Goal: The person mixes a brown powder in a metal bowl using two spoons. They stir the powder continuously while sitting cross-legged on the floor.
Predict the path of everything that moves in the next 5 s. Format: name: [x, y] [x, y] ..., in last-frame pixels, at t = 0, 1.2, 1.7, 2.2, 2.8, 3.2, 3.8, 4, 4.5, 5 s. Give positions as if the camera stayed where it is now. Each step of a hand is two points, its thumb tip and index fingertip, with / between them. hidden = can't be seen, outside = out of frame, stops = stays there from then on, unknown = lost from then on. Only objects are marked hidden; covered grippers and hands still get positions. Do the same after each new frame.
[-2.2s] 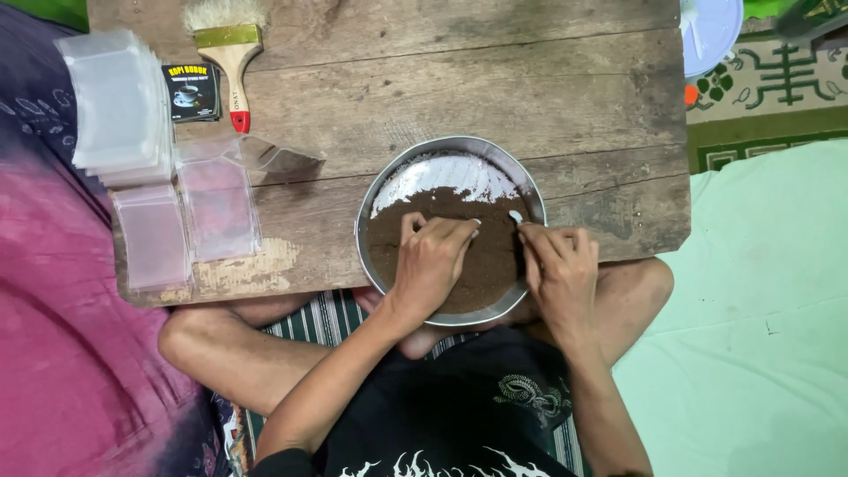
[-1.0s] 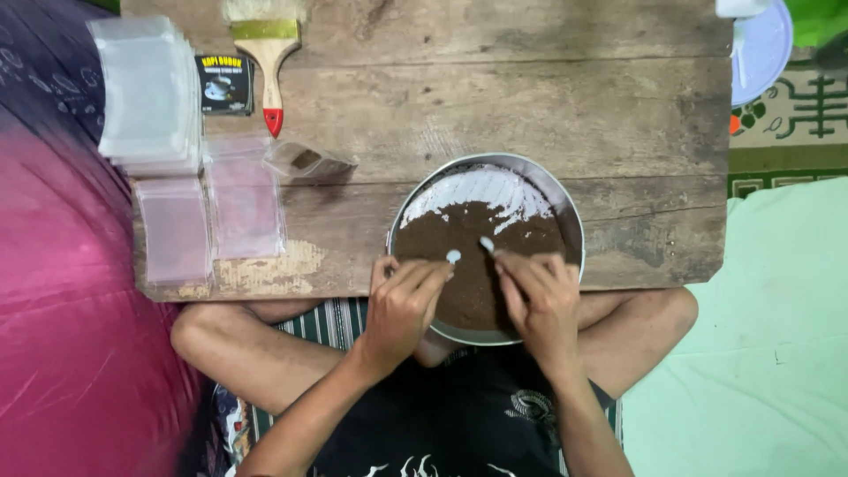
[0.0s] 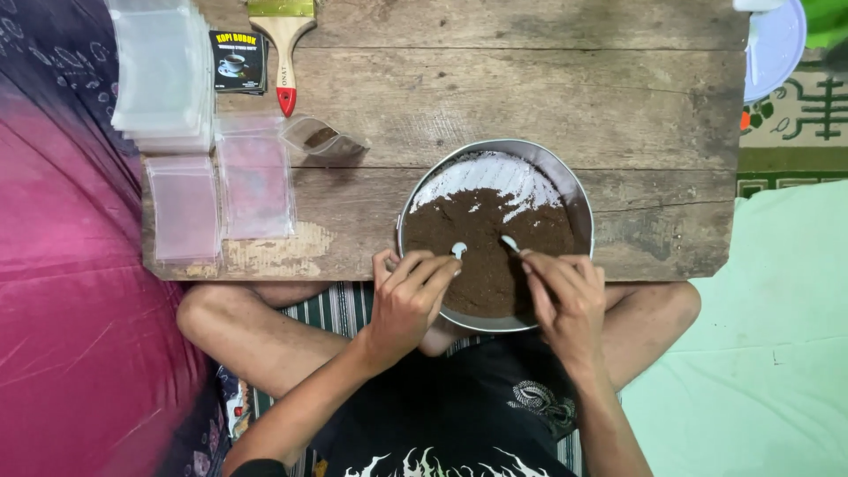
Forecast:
small white plastic spoon: [458, 253] [499, 261] [477, 269] [453, 274] [478, 275] [480, 275] [457, 267] [445, 246] [444, 232] [441, 229]
small white plastic spoon: [514, 246] [520, 266] [501, 278] [487, 281] [500, 293] [508, 291] [494, 261] [480, 262] [471, 233] [469, 233]
left hand: [453, 271]/[460, 266] [495, 277]/[501, 276] [468, 282]/[476, 277] [448, 282]/[453, 279] [469, 285]/[475, 278] [475, 288]/[479, 284] [455, 268]/[454, 269] [443, 248]/[446, 246] [444, 231]/[446, 232] [445, 225]/[442, 229]
right hand: [528, 269]/[520, 258] [521, 292]/[513, 281] [505, 301]/[498, 289] [493, 303]/[486, 290] [508, 309]/[501, 304] [519, 298]/[514, 297] [507, 264]/[499, 259] [487, 265]/[484, 262] [482, 238]/[478, 233] [480, 239]/[476, 234]

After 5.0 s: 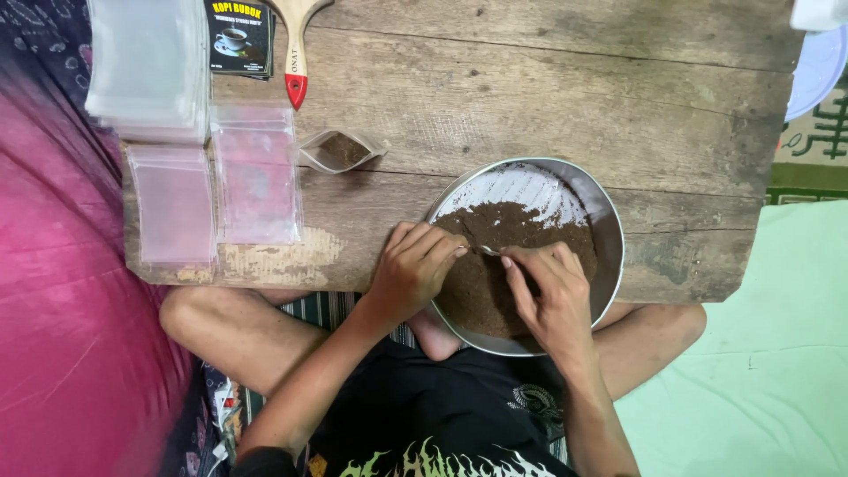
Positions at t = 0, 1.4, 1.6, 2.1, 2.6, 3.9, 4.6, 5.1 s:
small white plastic spoon: [462, 246] [476, 233] [479, 240] [487, 221] [493, 233] [513, 239] [520, 251] [531, 262]
small white plastic spoon: [493, 252] [527, 235] [520, 234] [524, 215] [504, 237] [555, 218] [565, 226] [568, 225]
left hand: [468, 244]/[463, 246] [472, 241]/[478, 245] [470, 256]/[477, 253] [477, 227]/[490, 224] [483, 227]/[490, 229] [502, 245]/[512, 249] [511, 261]/[515, 264] [522, 270]/[530, 271]
right hand: [506, 260]/[500, 252] [532, 256]/[527, 245] [530, 259]/[526, 250] [528, 228]/[523, 215] [507, 261]/[498, 247] [553, 239]/[550, 223] [565, 254]/[561, 236] [570, 253]/[563, 235]

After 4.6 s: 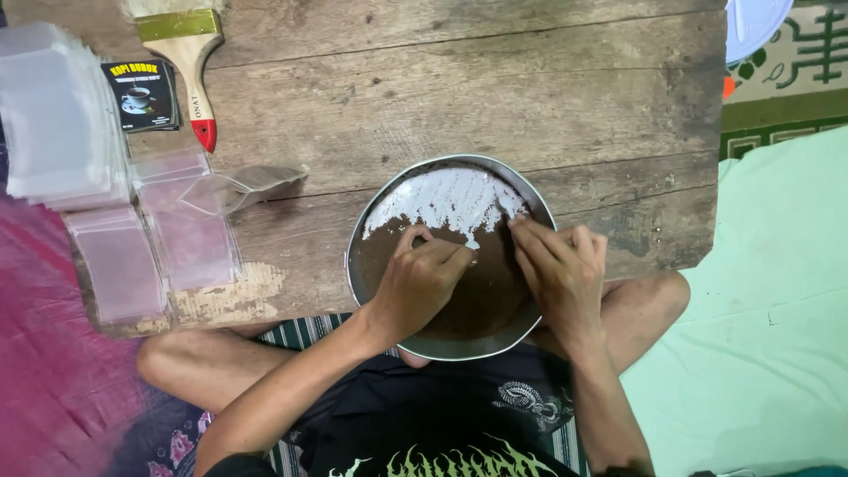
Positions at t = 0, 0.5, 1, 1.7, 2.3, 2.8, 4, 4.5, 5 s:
small white plastic spoon: [472, 245] [483, 254] [478, 233] [473, 238] [454, 238] [423, 241] [404, 241] [399, 238] [387, 246]
small white plastic spoon: [511, 213] [516, 212] [512, 248] [520, 219] [514, 210] [518, 199] [484, 197] [473, 178] [441, 194]
left hand: [464, 256]/[468, 259] [476, 264]/[484, 264] [470, 237]/[478, 232] [468, 247]/[475, 245] [457, 243]/[461, 240] [418, 250]/[422, 248] [398, 249]/[400, 248] [396, 249]/[397, 247] [385, 249]/[385, 248]
right hand: [516, 242]/[508, 225] [523, 240]/[511, 223] [511, 278]/[507, 271] [522, 245]/[514, 226] [512, 233]/[507, 223] [522, 219]/[515, 204] [490, 219]/[485, 211] [482, 201]/[478, 192] [447, 220]/[441, 210]

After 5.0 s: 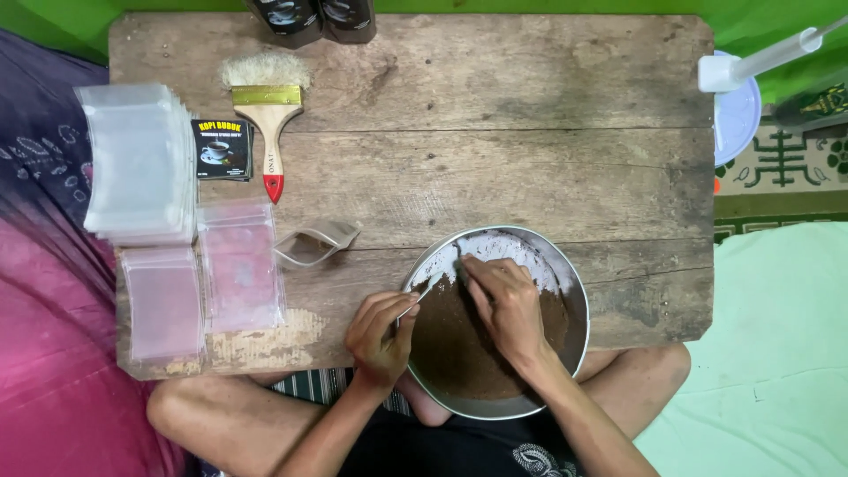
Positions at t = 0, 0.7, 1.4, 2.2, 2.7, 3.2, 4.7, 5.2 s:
small white plastic spoon: [419, 298] [405, 295] [399, 300] [398, 299] [401, 298] [403, 293] stops
small white plastic spoon: [462, 252] [461, 248] [451, 253] [416, 294] [424, 295] [470, 246] [466, 268] [455, 294]
left hand: [418, 300]/[417, 300] [403, 302]/[397, 298] [392, 303]/[395, 299] [393, 300]/[396, 297] stops
right hand: [467, 275]/[462, 266] [465, 275]/[460, 257] [463, 278]/[446, 264] [441, 316]/[418, 311] [445, 317]/[428, 312] [485, 270]/[473, 259] [484, 290]/[470, 280] [479, 316]/[463, 308]

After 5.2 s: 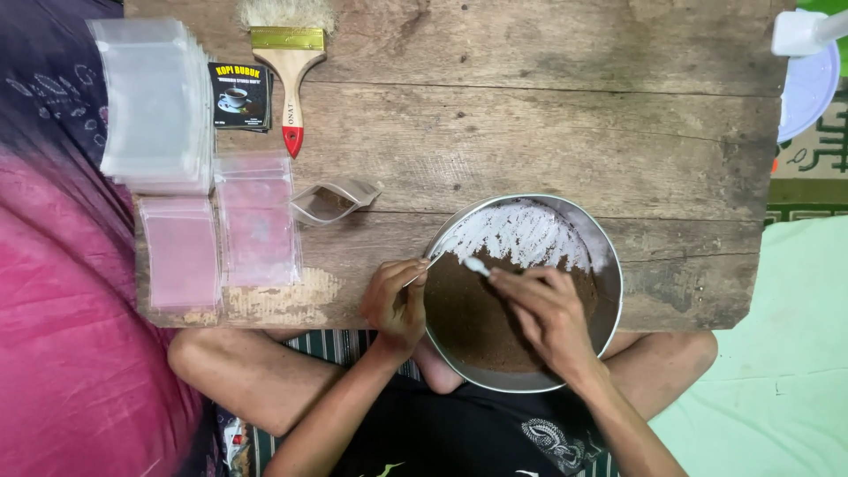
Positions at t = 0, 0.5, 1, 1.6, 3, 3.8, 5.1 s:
small white plastic spoon: [431, 264] [435, 265] [481, 240] [502, 270] [529, 269] [545, 281] [567, 293]
small white plastic spoon: [481, 269] [496, 265] [559, 267] [567, 275] [587, 273] [611, 270] [605, 277]
left hand: [422, 269]/[424, 267] [435, 268]/[435, 268] [475, 255]/[478, 258] [492, 279]/[498, 282] [520, 277]/[523, 282] [531, 289]/[535, 294] [553, 300]/[554, 312]
right hand: [504, 293]/[488, 284] [513, 292]/[498, 277] [576, 290]/[570, 282] [579, 289]/[576, 283] [595, 289]/[596, 281] [616, 294]/[620, 284] [611, 298]/[617, 290]

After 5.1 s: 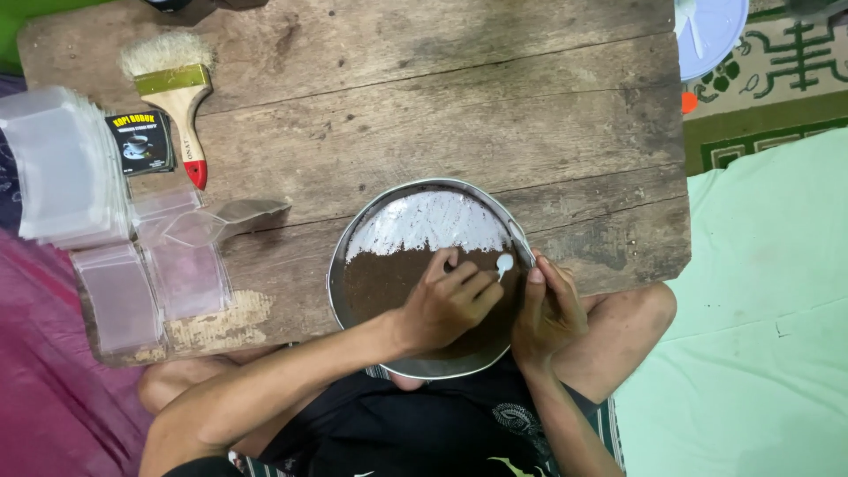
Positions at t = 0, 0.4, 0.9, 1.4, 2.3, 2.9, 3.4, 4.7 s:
small white plastic spoon: [502, 269] [501, 258] [500, 237] [503, 259] [381, 273] [325, 275] [321, 272] [358, 297]
small white plastic spoon: [526, 248] [529, 246] [528, 244] [530, 240] [442, 231] [378, 244] [375, 246] [475, 281]
left hand: [490, 278]/[492, 290] [488, 266]/[493, 272] [490, 243]/[491, 246] [488, 263]/[493, 271] [373, 290]/[381, 293] [320, 287]/[323, 295] [312, 278]/[316, 288] [360, 296]/[356, 303]
right hand: [534, 267]/[539, 258] [537, 267]/[540, 256] [537, 265]/[539, 255] [540, 264]/[542, 254] [453, 255]/[439, 243] [396, 260]/[381, 251] [397, 265]/[379, 256] [487, 287]/[492, 273]

